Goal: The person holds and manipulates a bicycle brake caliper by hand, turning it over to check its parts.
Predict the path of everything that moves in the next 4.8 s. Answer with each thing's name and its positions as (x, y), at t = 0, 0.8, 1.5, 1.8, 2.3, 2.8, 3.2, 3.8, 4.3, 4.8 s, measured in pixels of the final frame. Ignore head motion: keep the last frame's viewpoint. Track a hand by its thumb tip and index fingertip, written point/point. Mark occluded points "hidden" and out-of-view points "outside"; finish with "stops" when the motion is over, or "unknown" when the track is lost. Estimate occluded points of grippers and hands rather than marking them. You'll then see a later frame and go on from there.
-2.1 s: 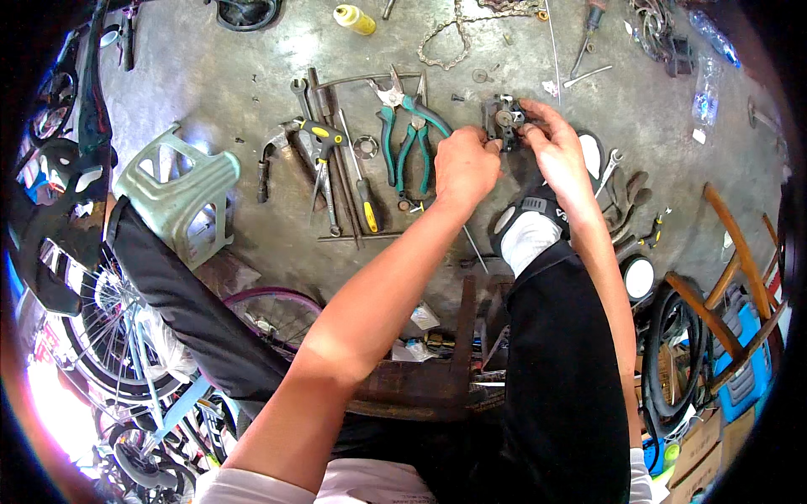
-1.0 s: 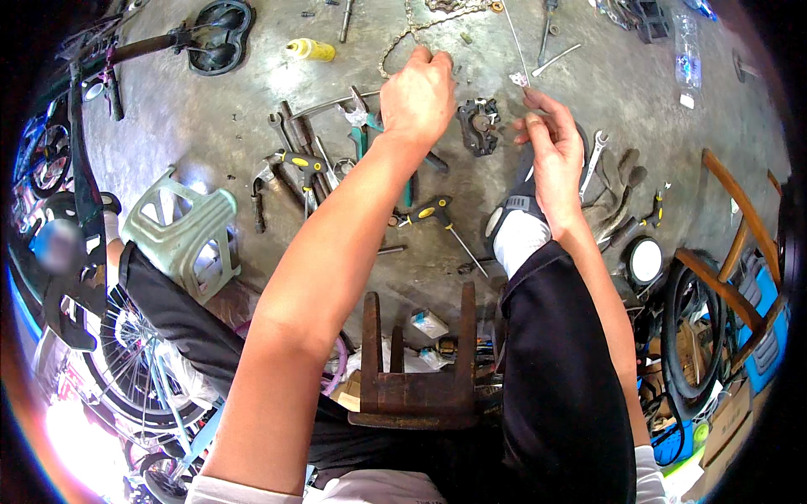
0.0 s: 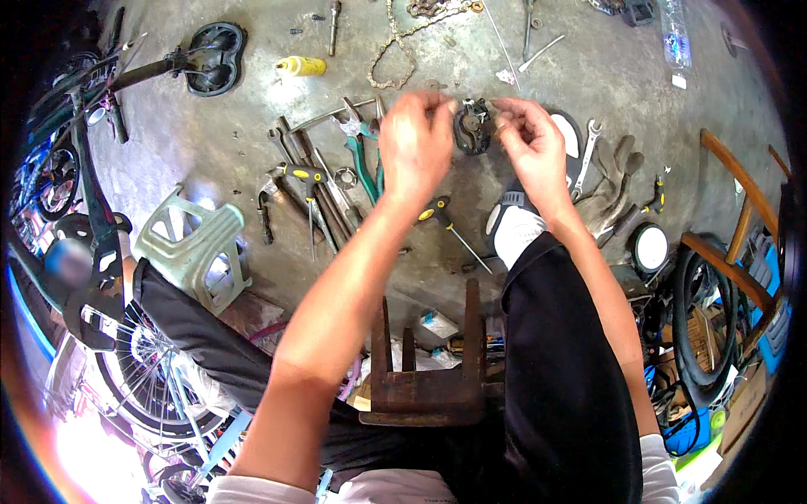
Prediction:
left hand: (449, 104)/(437, 103) (463, 133)/(454, 129) (451, 128)/(438, 120) (452, 126)/(437, 118) (453, 126)/(438, 117) (419, 182)/(409, 168) (302, 244)/(298, 242) (305, 203)/(299, 198) (340, 222)/(331, 217) (408, 228)/(398, 207)
right hand: (500, 123)/(497, 104) (487, 142)/(491, 133) (490, 129)/(492, 123) (489, 128)/(492, 121) (490, 128)/(491, 120) (503, 121)/(503, 112) (511, 112)/(511, 104) stops

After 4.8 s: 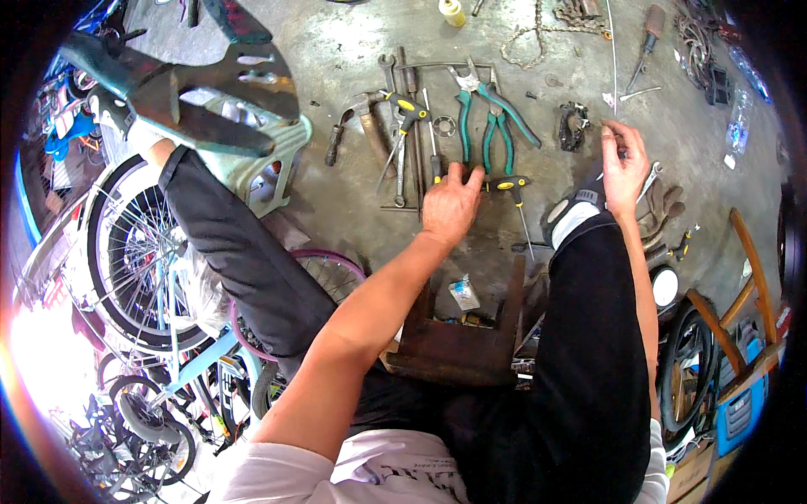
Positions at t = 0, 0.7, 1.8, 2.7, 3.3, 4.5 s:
small black caliper half with round disc: (510, 173) (687, 134) hidden hidden hidden hidden
left hand: (476, 195)/(476, 172) (685, 164)/(671, 78) (498, 264)/(478, 259) (570, 206)/(576, 179) outside/(698, 475) outside/(621, 463)
right hand: (607, 131)/(607, 124) (726, 57)/(711, 40) unknown

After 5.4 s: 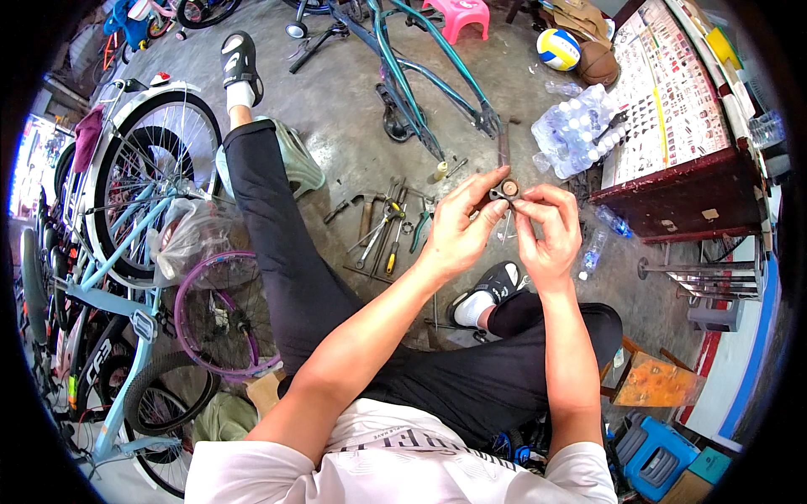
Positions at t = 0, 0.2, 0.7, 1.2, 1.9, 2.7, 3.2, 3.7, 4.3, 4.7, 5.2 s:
small black caliper half with round disc: (506, 192) (507, 194) (506, 196) (507, 200) (517, 203) (520, 203) (516, 199) (508, 202) stops
left hand: (499, 201)/(506, 173) (496, 203)/(501, 174) (493, 204)/(493, 188) (495, 203)/(493, 188) (500, 204)/(500, 187) (504, 208)/(504, 201) (501, 205)/(502, 200) (504, 190)/(500, 202) (495, 195)/(503, 190) stops
right hand: (518, 210)/(522, 203) (514, 213)/(521, 200) (504, 221)/(518, 184) (507, 216)/(518, 192) (512, 215)/(524, 191) (533, 195)/(520, 202) (534, 196)/(528, 207) (516, 202)/(513, 210) (528, 197)/(522, 209) (523, 200)/(515, 211) (527, 196)/(512, 205)

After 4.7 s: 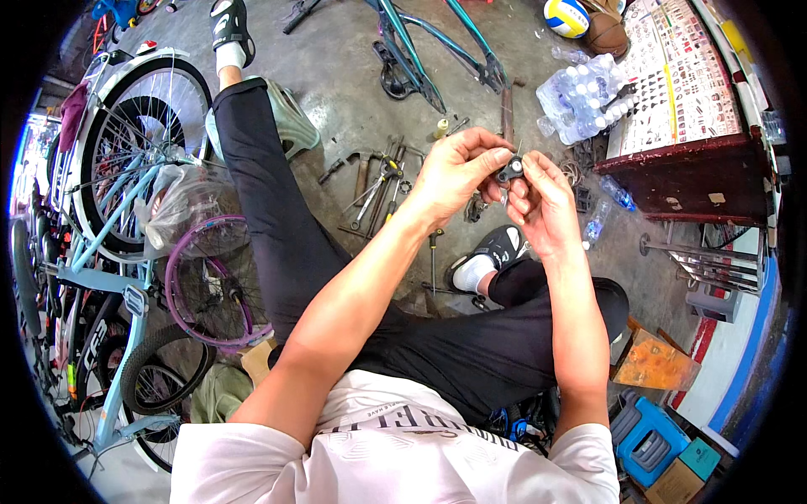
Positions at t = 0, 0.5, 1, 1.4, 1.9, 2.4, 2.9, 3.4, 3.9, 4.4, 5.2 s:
small black caliper half with round disc: (512, 166) (513, 163) (557, 147) (542, 149) (530, 150) (521, 158) (511, 164) (506, 162) (501, 167) (517, 166) (511, 173)
left hand: (506, 154)/(510, 149) (498, 153)/(509, 147) (541, 195)/(520, 192) (516, 144)/(509, 132) (496, 136)/(512, 142) (501, 139)/(519, 151) (506, 152)/(509, 151) (492, 142)/(499, 157) (494, 147)/(488, 160) (504, 162)/(513, 150) (491, 149)/(513, 155)
right hand: (532, 156)/(523, 167) (536, 153)/(520, 162) (572, 152)/(560, 161) (562, 154)/(551, 162) (551, 155)/(540, 164) (534, 167)/(534, 163) (513, 178)/(526, 174) (508, 177)/(526, 173) (502, 180)/(520, 174) (508, 179)/(525, 161) (511, 186)/(526, 181)

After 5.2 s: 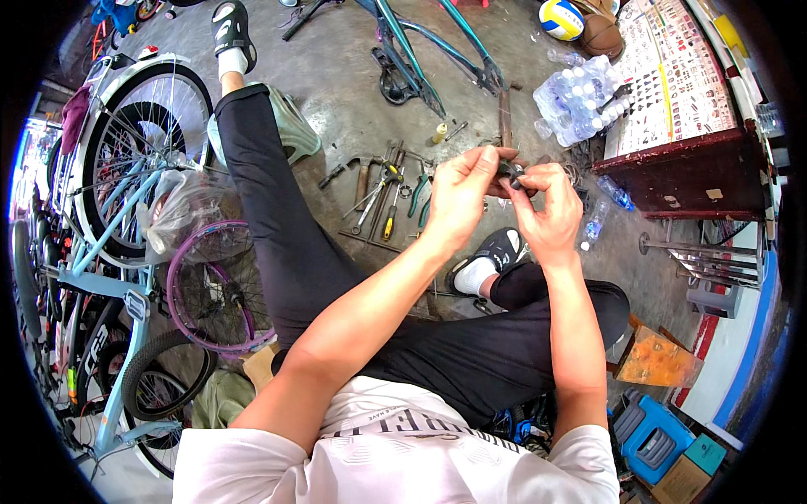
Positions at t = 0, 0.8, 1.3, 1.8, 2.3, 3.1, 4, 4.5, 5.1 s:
small black caliper half with round disc: (511, 173) (516, 171) (523, 172) (527, 176) (523, 174) (519, 164) (499, 185) (447, 222) (462, 213)
left hand: (491, 149)/(512, 155) (499, 159)/(518, 146) (508, 166)/(519, 153) (515, 182)/(526, 165) (514, 182)/(519, 166) (504, 175)/(510, 157) (493, 175)/(497, 161) (448, 233)/(444, 209) (456, 221)/(459, 202)
right hand: (511, 186)/(526, 180) (508, 181)/(522, 163) (542, 158)/(526, 156) (546, 154)/(543, 151) (535, 156)/(539, 165) (537, 158)/(531, 161) (512, 182)/(507, 185) (457, 221)/(452, 221) (477, 226)/(470, 226)

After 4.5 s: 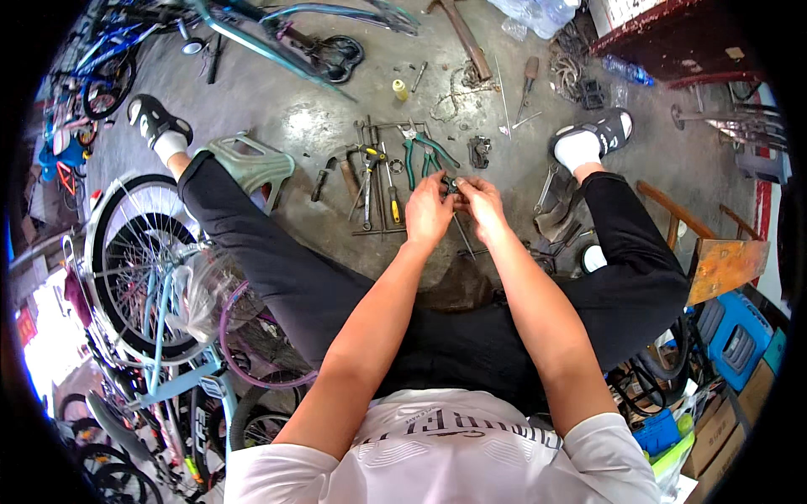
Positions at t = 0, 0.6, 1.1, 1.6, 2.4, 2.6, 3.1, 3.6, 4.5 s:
small black caliper half with round disc: (450, 185) (464, 164) (465, 161) (466, 157) (470, 169) (473, 170) (474, 171) (473, 169) (481, 193)
left hand: (455, 198)/(440, 173) (462, 177)/(457, 154) unknown
right hand: (460, 179)/(456, 181) (487, 170)/(481, 172) (493, 176)/(490, 178) (492, 174)/(490, 177) (480, 174)/(479, 167) (479, 175)/(477, 167) (487, 169)/(486, 164) (479, 176)/(480, 169) (480, 202)/(486, 185)

